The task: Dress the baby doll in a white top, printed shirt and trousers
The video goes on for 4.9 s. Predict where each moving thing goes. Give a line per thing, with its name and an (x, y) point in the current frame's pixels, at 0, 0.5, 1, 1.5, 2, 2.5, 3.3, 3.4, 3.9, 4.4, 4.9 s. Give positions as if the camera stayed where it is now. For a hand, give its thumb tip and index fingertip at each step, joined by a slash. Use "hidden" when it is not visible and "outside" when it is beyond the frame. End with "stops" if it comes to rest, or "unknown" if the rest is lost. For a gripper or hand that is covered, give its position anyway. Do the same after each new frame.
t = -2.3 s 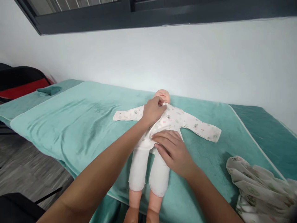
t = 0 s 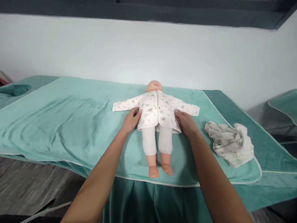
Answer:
baby doll: (157, 118) (159, 110) (162, 108) stops
white printed baby shirt: (158, 109) (159, 102) (161, 102) (160, 102) (161, 102) (162, 101) (160, 100) (158, 99) (159, 100) (143, 103) (143, 103)
white printed baby trousers: (231, 143) (231, 143) (231, 143) (231, 143) (231, 143) (231, 143) (231, 143) (231, 143) (230, 144) (187, 124) (159, 102)
left hand: (141, 111)/(140, 108) (148, 102)/(147, 98) (146, 104)/(146, 102) (127, 103)/(124, 102) (144, 119)/(144, 107) (145, 114)/(149, 109) (133, 106)/(131, 106) (133, 109)/(129, 106) (145, 114)/(146, 112) (177, 119)/(176, 112) (154, 56)/(153, 68)
right hand: (174, 110)/(174, 113) (172, 104)/(170, 101) (177, 102)/(171, 103) (197, 103)/(194, 100) (180, 113)/(185, 108) (176, 115)/(172, 110) (183, 110)/(182, 111) (185, 118)/(188, 116) (231, 144)/(248, 139) (209, 125)/(207, 106) (193, 110)/(201, 94)

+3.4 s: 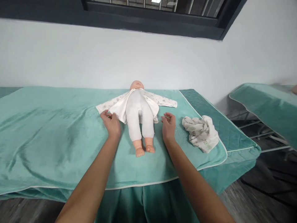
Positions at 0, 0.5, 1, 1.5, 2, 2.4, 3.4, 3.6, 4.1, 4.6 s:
white printed baby trousers: (202, 132) (203, 133) (161, 122) (125, 106) (110, 80) (129, 95) (118, 139) (129, 134) (126, 131) (128, 137)
left hand: (114, 114)/(108, 111) (126, 118)/(127, 115) (150, 118)/(151, 112) (105, 64)/(111, 74) unknown
right hand: (164, 116)/(166, 114) (202, 133)/(214, 127) (173, 119)/(172, 103) (157, 108)/(162, 93) (127, 111)/(105, 90) (145, 35)/(153, 28) (109, 105)/(125, 111) unknown

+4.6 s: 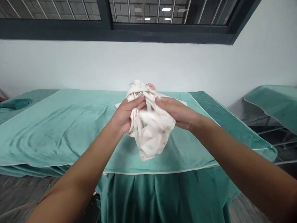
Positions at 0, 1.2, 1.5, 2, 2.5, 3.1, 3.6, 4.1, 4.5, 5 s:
white printed baby trousers: (150, 121) (155, 119) (154, 134) (157, 151) (158, 142) (159, 125) (155, 119) (152, 121) (152, 122) (150, 123)
left hand: (147, 95)/(145, 103) (151, 104)/(158, 103) (154, 105)/(159, 105) (164, 136)/(164, 138) (171, 126)/(169, 127) (163, 111)/(160, 111) (158, 103)/(155, 103) (155, 101)/(152, 106) (154, 108)/(152, 107) (153, 105)/(152, 106)

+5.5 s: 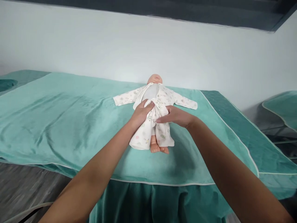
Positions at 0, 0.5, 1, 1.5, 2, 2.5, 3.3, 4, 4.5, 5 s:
white printed baby shirt: (156, 95) (156, 95) (156, 95) (156, 95) (156, 95) (156, 95) (156, 95) (156, 97) (157, 97) (157, 101)
white printed baby trousers: (152, 125) (158, 131) (165, 146) (161, 156) (159, 157) (157, 151) (151, 128) (154, 134) stops
left hand: (156, 101)/(154, 102) (157, 113)/(155, 115) (159, 134)/(159, 133) (146, 155)/(148, 151) (145, 153)/(145, 155) (138, 132)/(138, 132) (141, 106)/(142, 104) (140, 100)/(138, 98) (139, 94)/(138, 98) (119, 94)/(119, 98)
right hand: (156, 120)/(154, 117) (155, 114)/(154, 114) (158, 128)/(160, 130) (158, 137)/(159, 138) (155, 137)/(155, 137) (155, 133)/(161, 136) (158, 115)/(157, 115) (157, 107)/(165, 103) (165, 99)/(168, 102) (186, 102)/(187, 104)

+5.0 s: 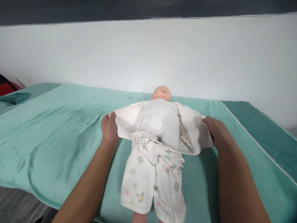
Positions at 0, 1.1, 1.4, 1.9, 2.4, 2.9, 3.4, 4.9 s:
white printed baby trousers: (154, 173) (154, 173) (154, 173) (154, 170) (150, 178) (153, 174) (154, 171) (155, 150)
left hand: (114, 111)/(115, 115) (129, 103)/(130, 108) (129, 113)/(133, 109) (133, 139)/(135, 144) (134, 144)/(136, 140) (137, 146)/(138, 138) (138, 128)/(136, 130) (145, 106)/(142, 109)
right hand: (202, 121)/(203, 124) (179, 117)/(177, 108) (182, 120)/(182, 112) (180, 152)/(177, 155) (177, 159)/(180, 155) (179, 140)/(182, 140) (177, 137)/(176, 126) (173, 119)/(176, 118)

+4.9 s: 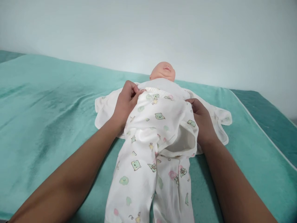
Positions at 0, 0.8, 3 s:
baby doll: (161, 102) (161, 102) (159, 110)
white printed baby trousers: (155, 152) (155, 149) (154, 158)
left hand: (143, 89)/(138, 93) (141, 80)/(134, 85) (143, 98)/(145, 108)
right hand: (180, 108)/(184, 107) (180, 91)/(181, 98) (177, 113)/(176, 112)

